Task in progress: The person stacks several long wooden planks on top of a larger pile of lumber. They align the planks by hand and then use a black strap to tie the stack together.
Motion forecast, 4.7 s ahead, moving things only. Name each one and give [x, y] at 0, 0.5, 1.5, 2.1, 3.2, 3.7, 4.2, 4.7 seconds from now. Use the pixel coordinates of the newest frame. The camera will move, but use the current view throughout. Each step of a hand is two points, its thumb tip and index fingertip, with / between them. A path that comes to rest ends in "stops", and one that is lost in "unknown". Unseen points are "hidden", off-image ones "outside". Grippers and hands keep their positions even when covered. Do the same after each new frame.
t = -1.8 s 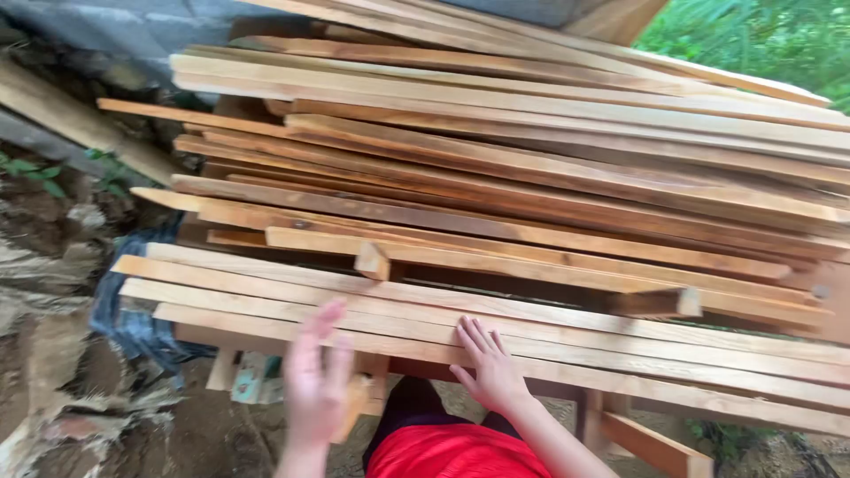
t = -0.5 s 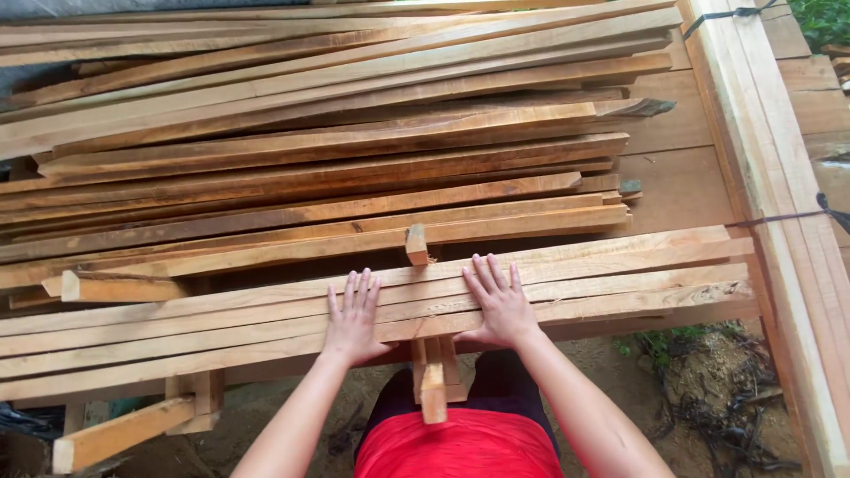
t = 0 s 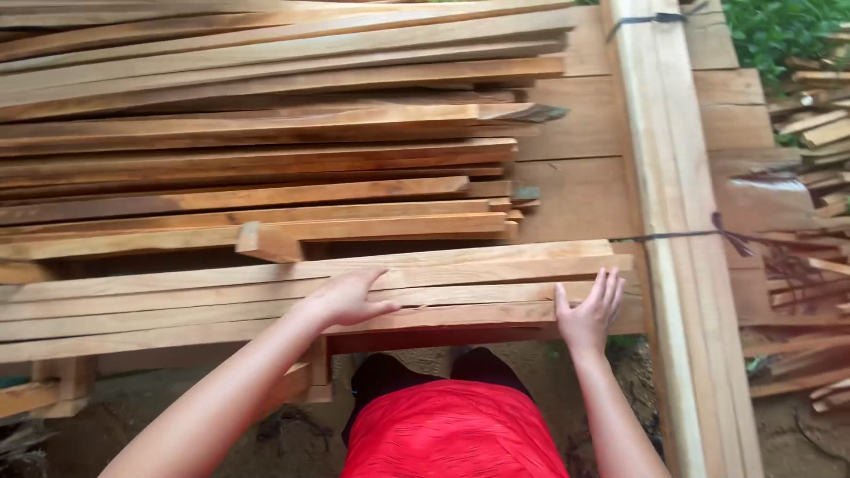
stack of long pale wooden planks: [312, 295] [355, 305] [350, 305] [342, 296] [334, 309] [336, 307] [337, 312] [357, 315]
thin wooden plank with rough knotty end: [305, 325] [380, 333] [328, 339] [308, 358] stops
left hand: [397, 310]/[385, 270] [466, 278]/[441, 248] [463, 271]/[436, 250] [461, 263]/[441, 243] [466, 260]/[444, 266] [460, 258]/[439, 261] [462, 256]/[440, 264] [466, 252]/[443, 268]
right hand: [555, 286]/[599, 265] [614, 284]/[626, 283] [477, 303]/[491, 289] [616, 258]/[628, 255] [483, 273]/[494, 262] [576, 245]/[606, 254] [504, 261]/[545, 245] [494, 270]/[534, 250]

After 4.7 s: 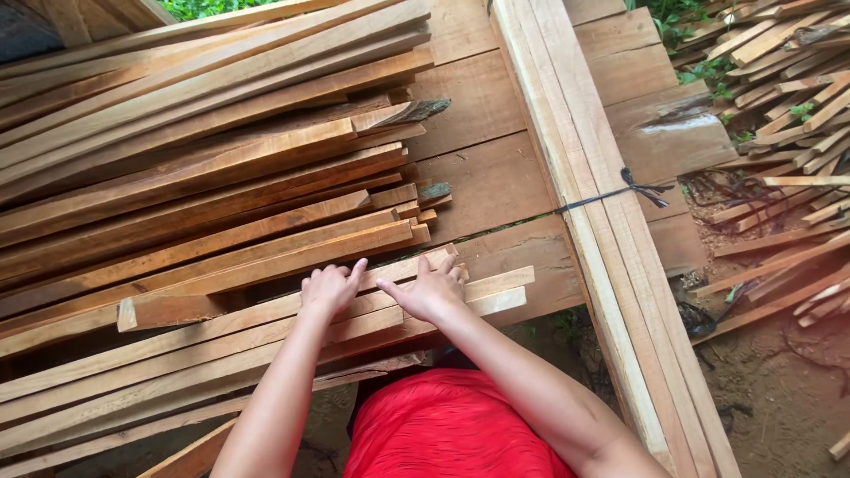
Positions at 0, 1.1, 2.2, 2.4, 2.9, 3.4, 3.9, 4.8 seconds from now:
stack of long pale wooden planks: [252, 345] [227, 352] [212, 353] [212, 354] [201, 356] [206, 359] [201, 353] [211, 352]
left hand: [363, 261]/[349, 277] [370, 265]/[348, 275] [367, 274]/[350, 270] [372, 279]/[351, 265] [386, 289]/[367, 262] [383, 285]/[365, 267] [388, 288]/[362, 270] [403, 289]/[389, 265]
right hand: [378, 283]/[428, 251] [416, 293]/[457, 278] [378, 272]/[412, 256] [390, 259]/[402, 264] [387, 254]/[403, 260] [454, 241]/[459, 246] [431, 252]/[430, 258] [436, 271]/[441, 257]

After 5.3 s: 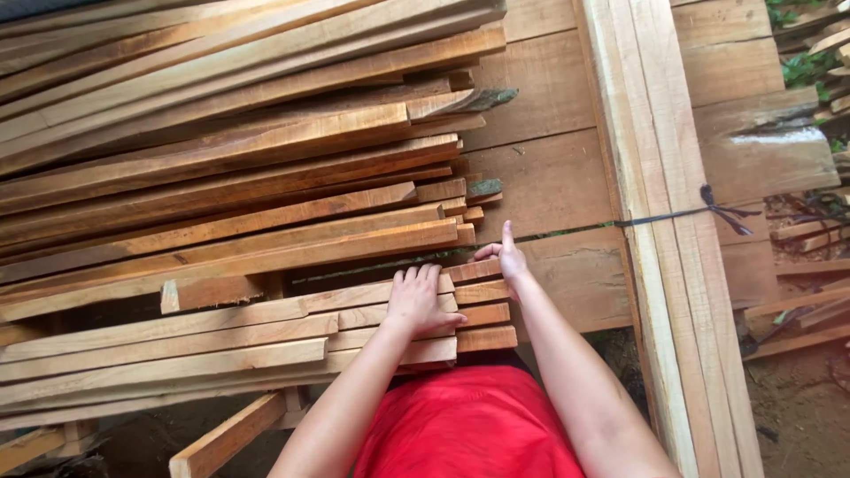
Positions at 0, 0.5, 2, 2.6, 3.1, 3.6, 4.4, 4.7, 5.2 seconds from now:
left hand: [466, 324]/[437, 267] [463, 305]/[440, 259] [467, 292]/[445, 258] [451, 270]/[450, 266] [462, 277]/[464, 274] [484, 312]/[467, 261] [474, 323]/[467, 251] stops
right hand: [510, 223]/[477, 257] [499, 222]/[467, 249] [498, 216]/[462, 244] [484, 227]/[458, 246] [503, 225]/[457, 245] [518, 247]/[486, 266] [500, 246]/[487, 259] [475, 303]/[486, 269] [480, 303]/[483, 274]

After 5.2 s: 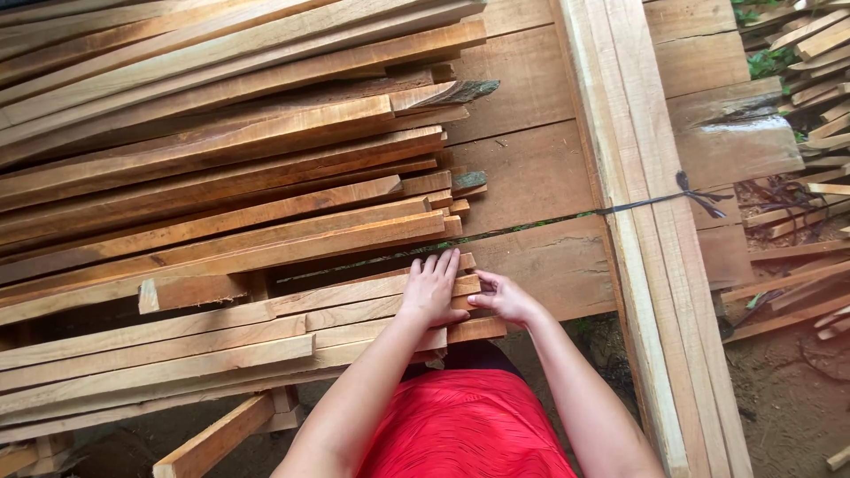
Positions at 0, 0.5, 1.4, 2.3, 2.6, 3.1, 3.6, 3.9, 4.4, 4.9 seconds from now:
stack of long pale wooden planks: [244, 343] [241, 343] [245, 349] [247, 343] [248, 343] [239, 341] [226, 341] [223, 344] [222, 346] [234, 348]
left hand: [466, 317]/[454, 247] [464, 317]/[454, 251] [467, 313]/[454, 250] [466, 304]/[454, 248] [466, 304]/[455, 248] [464, 305]/[454, 249] [417, 308]/[405, 262] [407, 315]/[398, 273] [407, 312]/[406, 285] [411, 314]/[407, 286]
right hand: [470, 300]/[471, 271] [469, 236]/[454, 243] [494, 264]/[465, 280] [490, 262]/[469, 280] [488, 264]/[474, 280] [495, 266]/[458, 280] [481, 247]/[469, 254] [469, 247]/[460, 251] [471, 243]/[455, 252] [477, 241]/[454, 254]

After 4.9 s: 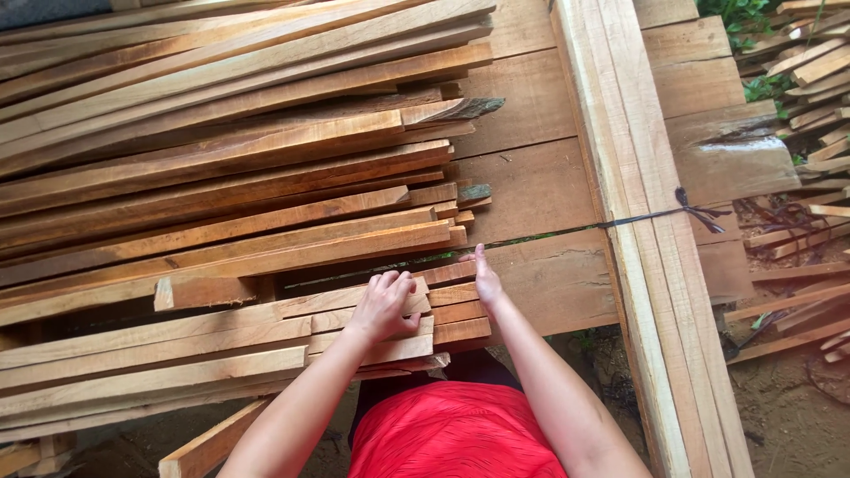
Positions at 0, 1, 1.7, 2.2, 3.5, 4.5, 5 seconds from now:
left hand: [416, 316]/[413, 288] [462, 317]/[447, 266] [462, 315]/[448, 267] [463, 318]/[450, 267] [464, 312]/[456, 266] [421, 368]/[416, 321] [424, 356]/[416, 312]
right hand: [481, 246]/[459, 260] [495, 215]/[485, 233] [472, 213]/[465, 233] [496, 216]/[463, 235] [483, 236]/[453, 260] [443, 326]/[438, 324] [428, 329]/[434, 314]

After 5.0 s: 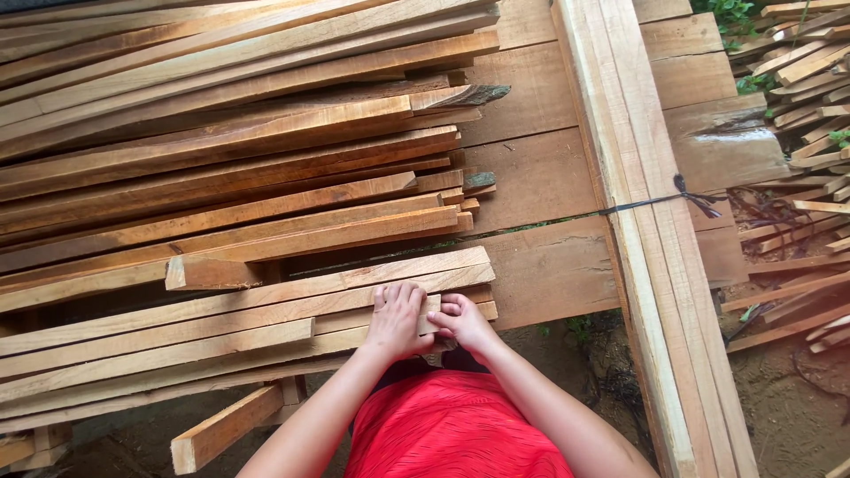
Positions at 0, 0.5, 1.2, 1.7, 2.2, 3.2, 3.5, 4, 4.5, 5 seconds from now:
stack of long pale wooden planks: [247, 332] [254, 331] [265, 333] [249, 323] [240, 326] [236, 325] [242, 325] [245, 327] [250, 327] [239, 323]
left hand: [429, 339]/[420, 295] [429, 347]/[417, 266] [448, 338]/[452, 272] [446, 338]/[450, 273] [448, 338]/[451, 274] [448, 344]/[451, 277] [448, 343]/[453, 276] [449, 338]/[451, 271] [454, 338]/[452, 272] [394, 339]/[382, 264]
right hand: [432, 313]/[437, 299] [445, 304]/[444, 299] [505, 243]/[496, 253] [483, 233]/[463, 250] [487, 218]/[460, 236] [503, 224]/[478, 236] [520, 251]/[483, 264] [502, 249]/[468, 261] [502, 250]/[471, 257] [477, 259]/[471, 259]

